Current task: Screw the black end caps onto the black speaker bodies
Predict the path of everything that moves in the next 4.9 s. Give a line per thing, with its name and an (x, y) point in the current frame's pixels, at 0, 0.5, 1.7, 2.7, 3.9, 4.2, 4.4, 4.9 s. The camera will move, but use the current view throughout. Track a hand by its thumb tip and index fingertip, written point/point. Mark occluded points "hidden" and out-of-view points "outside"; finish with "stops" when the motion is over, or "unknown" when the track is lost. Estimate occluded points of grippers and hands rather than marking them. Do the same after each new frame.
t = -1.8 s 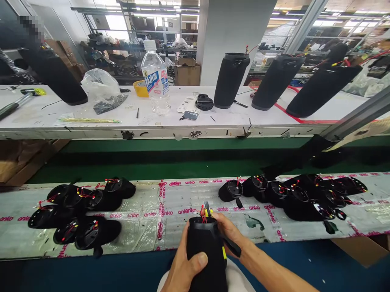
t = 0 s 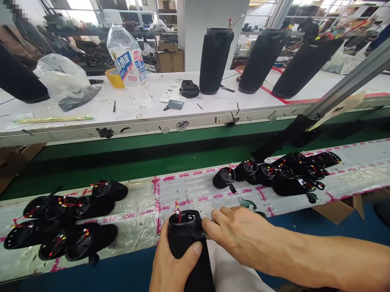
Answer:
black cylindrical speaker body: (190, 253) (191, 256) (191, 262) (188, 261) (189, 262) (189, 263) (189, 261) (188, 257)
yellow and black utility knife: (210, 234) (211, 238) (209, 240) (213, 224) (211, 239) (209, 244) (208, 243) (207, 238)
left hand: (195, 236)/(179, 217) (195, 239)/(175, 220) (193, 238)/(176, 219) (187, 234)/(178, 220) (196, 243)/(183, 221) (197, 246)/(180, 223) (198, 243)/(180, 222) (193, 236)/(175, 216)
right hand: (223, 231)/(213, 233) (223, 237)/(218, 239) (204, 239)/(211, 235) (207, 227)/(208, 225) (204, 241)/(212, 235) (206, 241)/(214, 238) (207, 238)/(213, 237) (200, 241)/(208, 233)

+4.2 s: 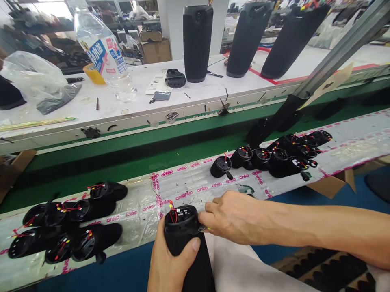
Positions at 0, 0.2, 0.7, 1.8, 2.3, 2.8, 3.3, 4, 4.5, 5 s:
black cylindrical speaker body: (189, 249) (189, 248) (188, 245) (185, 249) (183, 248) (184, 251) (187, 250) (184, 253) stops
left hand: (195, 233)/(178, 214) (196, 230)/(178, 214) (191, 224)/(173, 208) (186, 231)/(164, 213) (184, 230)/(161, 214) (185, 231)/(163, 213) (182, 231)/(176, 211) (184, 231)/(170, 213) stops
right hand: (204, 228)/(212, 224) (205, 225)/(211, 223) (199, 228)/(206, 220) (206, 223)/(207, 226) (211, 222)/(207, 226) (211, 222)/(208, 226) (196, 227)/(203, 221) (197, 233)/(205, 227) (206, 227)/(208, 229) (209, 224)/(206, 227)

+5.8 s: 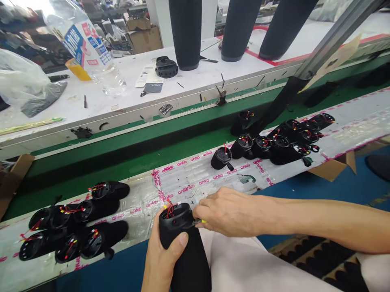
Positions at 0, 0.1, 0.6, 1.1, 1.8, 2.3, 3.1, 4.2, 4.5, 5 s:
black cylindrical speaker body: (185, 247) (185, 248) (185, 249) (184, 247) (180, 249) (182, 251) (182, 249) (175, 246) (176, 247) (174, 249)
yellow and black utility knife: (204, 222) (203, 222) (201, 223) (201, 221) (198, 227) (199, 227) (200, 224) (204, 215) (190, 229) (187, 231)
left hand: (184, 226)/(171, 207) (185, 227)/(170, 207) (186, 226)/(167, 208) (178, 225)/(171, 205) (178, 228)/(162, 210) (184, 228)/(164, 211) (175, 231)/(167, 206) (164, 227)/(150, 210) (167, 228)/(151, 211) (167, 229)/(148, 217)
right hand: (198, 223)/(204, 218) (197, 223)/(204, 219) (198, 223)/(206, 220) (193, 225)/(197, 219) (190, 227)/(198, 220) (203, 218)/(203, 221) (192, 223)/(195, 217) (200, 209)/(203, 207) (185, 228)/(193, 224) (191, 228)/(191, 232)

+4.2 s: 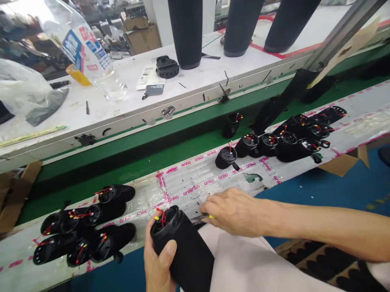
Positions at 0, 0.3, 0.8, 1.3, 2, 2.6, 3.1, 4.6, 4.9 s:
black cylindrical speaker body: (183, 250) (184, 251) (181, 253) (178, 254) (178, 252) (181, 253) (187, 253) (188, 238) (186, 236)
yellow and black utility knife: (211, 217) (198, 233) (194, 235) (190, 237) (190, 236) (206, 219) (195, 229) (207, 223) (209, 232)
left hand: (171, 232)/(156, 213) (175, 233)/(157, 213) (174, 233)/(154, 220) (173, 233)/(152, 226) (173, 231)/(150, 226) (159, 231)/(155, 220) (174, 233)/(158, 217) (148, 223)/(153, 211) (163, 243)/(168, 206)
right hand: (207, 212)/(209, 209) (192, 232)/(200, 227) (199, 232)/(199, 236) (209, 234)/(196, 239) (204, 235)/(195, 242) (199, 224)/(198, 223) (189, 231)/(196, 228) (191, 243)/(181, 208) (203, 233)/(179, 218)

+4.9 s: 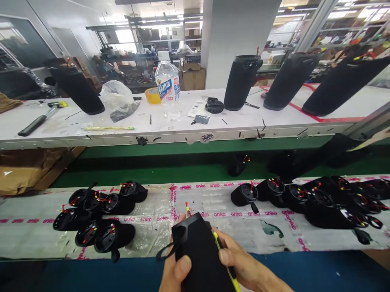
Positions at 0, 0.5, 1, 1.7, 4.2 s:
black cylindrical speaker body: (201, 255) (201, 253) (203, 254) (196, 257) (172, 189)
yellow and black utility knife: (226, 261) (227, 259) (231, 263) (222, 250) (240, 240)
black cylindrical speaker body: (238, 165) (238, 165) (238, 165) (238, 165) (233, 265)
left hand: (183, 251)/(185, 220) (201, 237)/(176, 217) (193, 236)/(183, 217) (187, 232)/(174, 223) (210, 253)/(199, 226)
right hand: (222, 257)/(195, 236) (216, 254)/(200, 233) (219, 249)/(202, 238) (206, 241)/(202, 232) (237, 246)/(240, 248)

